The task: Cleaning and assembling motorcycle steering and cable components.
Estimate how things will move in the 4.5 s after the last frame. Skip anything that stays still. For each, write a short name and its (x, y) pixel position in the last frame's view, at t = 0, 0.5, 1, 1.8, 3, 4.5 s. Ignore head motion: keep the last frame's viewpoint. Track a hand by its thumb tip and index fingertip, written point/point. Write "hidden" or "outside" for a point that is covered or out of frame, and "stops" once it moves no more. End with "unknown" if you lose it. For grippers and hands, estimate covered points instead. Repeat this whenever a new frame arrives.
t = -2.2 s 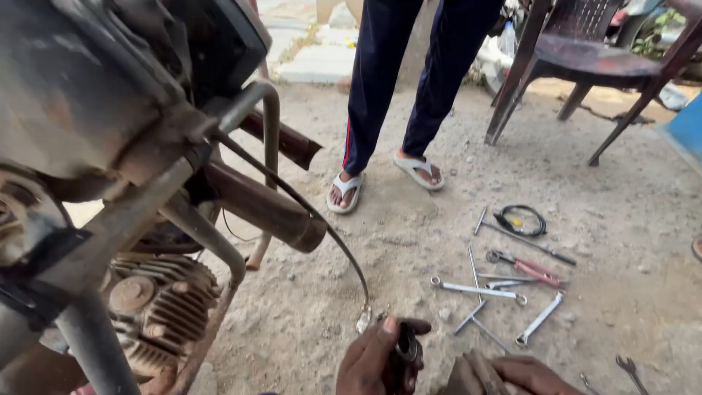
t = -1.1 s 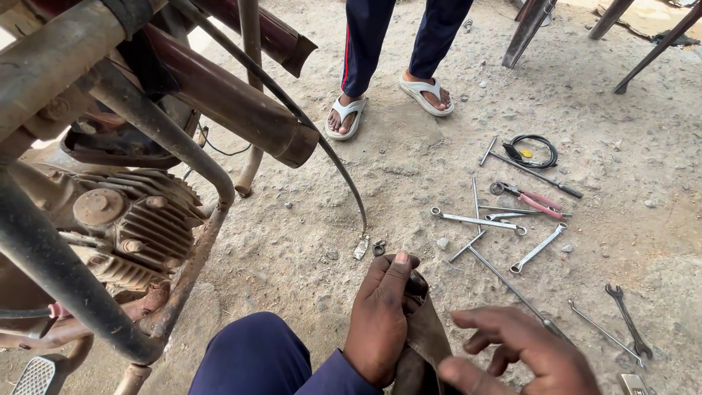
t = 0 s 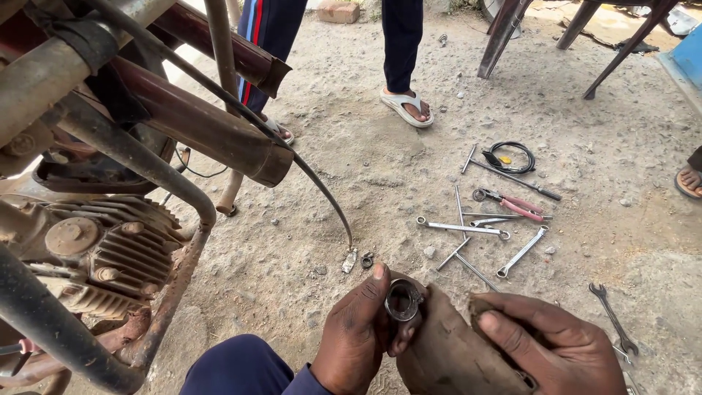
metal bearing race ring: (403, 301) (414, 314) (424, 332) (422, 328) (427, 332) (425, 307)
dirty brown rag: (455, 351) (460, 363) (469, 340) (442, 379) outside (463, 387)
left hand: (374, 263)/(421, 295) (396, 270)/(427, 316) (413, 286)/(427, 340) (412, 296)/(428, 325) (418, 307)/(434, 324) (422, 316)/(427, 286)
right hand: (495, 319)/(488, 301) (470, 323)/(467, 302) (462, 352)/(445, 326) (467, 354)/(434, 313) (446, 349)/(434, 335) (469, 331)/(445, 328)

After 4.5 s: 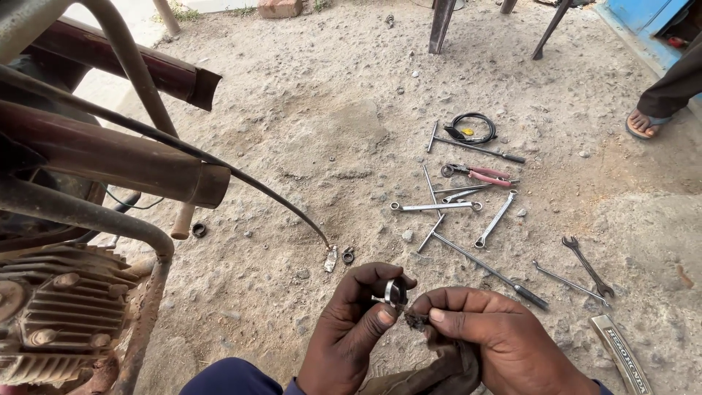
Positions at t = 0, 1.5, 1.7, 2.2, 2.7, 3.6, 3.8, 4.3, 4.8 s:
metal bearing race ring: (394, 295) (365, 299) (370, 331) (381, 317) (367, 281) (343, 275) (312, 261) (302, 256) (357, 289)
dirty brown rag: (441, 368) (443, 314) (449, 316) (420, 335) (385, 314) (377, 292) (391, 314) (493, 341) (435, 351)
left hand: (391, 305)/(395, 274) (360, 310)/(370, 284) (367, 352)/(381, 315) (376, 340)/(386, 304) (363, 290)/(374, 272) (325, 271)/(347, 264) (293, 257)/(316, 250) (271, 249)/(315, 240) (319, 264)/(382, 278)
right hand: (441, 312)/(418, 311) (475, 274)/(462, 270) (489, 267)/(475, 263) (473, 281)/(471, 280) (402, 358)/(416, 334) (394, 319)/(405, 306) (414, 316)/(422, 301) (496, 274)/(502, 298) (441, 317)/(432, 299)

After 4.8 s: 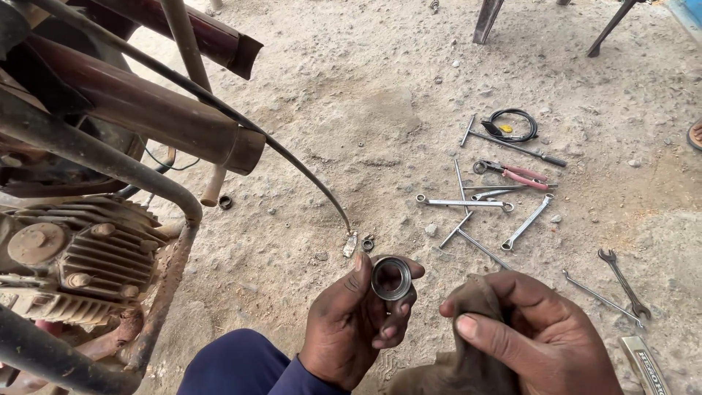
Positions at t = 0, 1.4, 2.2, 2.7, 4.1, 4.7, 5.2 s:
metal bearing race ring: (391, 279) (424, 308) (431, 305) (430, 302) (426, 322) (392, 277) (396, 270)
dirty brown rag: (466, 351) (468, 381) (457, 382) (460, 380) (554, 302) (490, 346) (482, 338)
left hand: (353, 250)/(416, 270) (399, 281)/(439, 290) (413, 291)/(448, 302) (410, 287)/(445, 300) (415, 291)/(439, 309) (357, 255)/(397, 266) (365, 255)/(392, 270)
right hand: (475, 318)/(466, 298) (453, 329)/(447, 316) (443, 326)/(439, 313) (448, 331)/(435, 317) (464, 341)/(447, 324) (487, 317)/(479, 282) (503, 296)/(487, 269)

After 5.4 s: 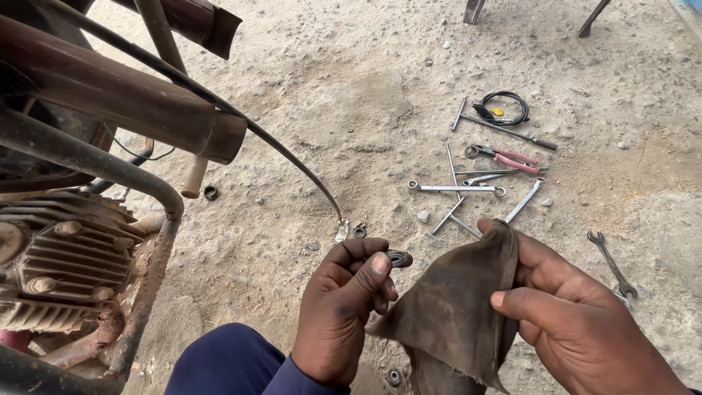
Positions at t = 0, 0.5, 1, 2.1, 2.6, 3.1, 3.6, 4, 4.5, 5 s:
metal bearing race ring: (397, 259) (425, 304) (407, 269) (427, 295) (396, 291) (406, 312) (425, 322) (411, 326) (431, 319) (429, 296)
dirty brown rag: (458, 313) (468, 310) (433, 301) (445, 310) (470, 313) (449, 363) (461, 331) (446, 380) (445, 373) (456, 335)
left hand: (378, 253)/(385, 249) (410, 293)/(417, 284) (393, 265)/(399, 262) (434, 328)/(420, 264) (357, 250)/(423, 287) (386, 261)/(425, 329) (414, 278)/(443, 332) (400, 275)/(420, 332) (411, 277)/(433, 322) (407, 280)/(426, 305)
right hand: (504, 285)/(490, 250) (501, 275)/(501, 239) (497, 265)/(506, 269) (479, 298)/(475, 294) (536, 279)/(516, 268) (454, 316)/(442, 298) (442, 326)/(438, 308) (431, 323)/(431, 306) (441, 307)/(440, 293) (464, 289)/(460, 271)

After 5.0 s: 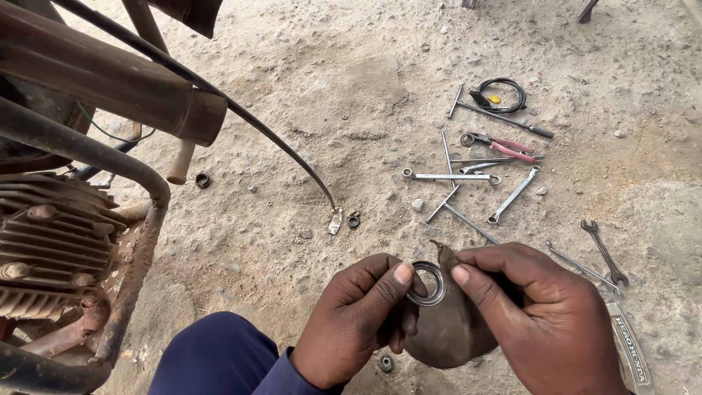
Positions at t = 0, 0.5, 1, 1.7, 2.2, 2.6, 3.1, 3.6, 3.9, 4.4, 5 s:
metal bearing race ring: (424, 284) (429, 303) (422, 286) (435, 291) (433, 284) (434, 289) (432, 289) (431, 289) (432, 295) (439, 294) (433, 301)
dirty brown rag: (452, 324) (463, 354) (458, 327) (454, 364) (452, 356) (503, 290) (469, 265) (449, 363) (473, 284) (480, 310) (474, 315)
left hand: (402, 268)/(421, 294) (422, 287)/(428, 303) (407, 270)/(412, 292) (431, 288)/(422, 301) (432, 293)/(427, 291) (431, 295)/(429, 304) (427, 296)/(431, 331) (416, 283)/(437, 309) (422, 288)/(436, 315) (422, 290)/(441, 314) (419, 296)/(429, 325)
right hand: (460, 277)/(457, 259) (449, 293)/(446, 280) (476, 278)/(473, 267) (455, 291)/(454, 275) (450, 294)/(443, 289) (456, 287)/(457, 270) (444, 308)/(446, 287) (448, 296)/(443, 280) (445, 306)/(444, 284) (455, 297)/(452, 275) (443, 304)/(446, 281)

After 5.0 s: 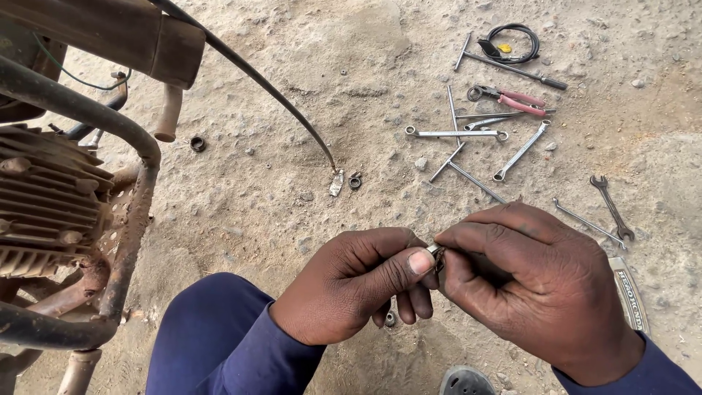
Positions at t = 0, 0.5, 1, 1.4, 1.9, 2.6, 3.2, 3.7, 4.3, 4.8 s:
metal bearing race ring: (434, 257) (437, 235) (432, 252) (434, 252) (434, 251) (437, 246) (434, 247) (427, 242) (427, 238) (438, 235)
dirty brown rag: (479, 269) (458, 309) (469, 304) (463, 307) (462, 311) (449, 308) (479, 219) (429, 311) (440, 320) (462, 310)
left hand: (419, 251)/(430, 282) (418, 247)/(437, 260) (417, 242)/(431, 266) (418, 245)/(432, 267) (415, 243)/(429, 268) (425, 247)/(430, 276) (422, 235)/(433, 267) (412, 229)/(426, 271) (416, 226)/(426, 262) (427, 242)/(437, 255)
right hand: (445, 259)/(449, 235) (454, 245)/(445, 230) (443, 261)/(441, 239) (444, 259)/(440, 239) (442, 259)/(435, 244) (443, 256)/(440, 241) (441, 254)/(441, 233) (439, 251)/(435, 231) (443, 241)/(437, 237) (451, 244)/(444, 238)

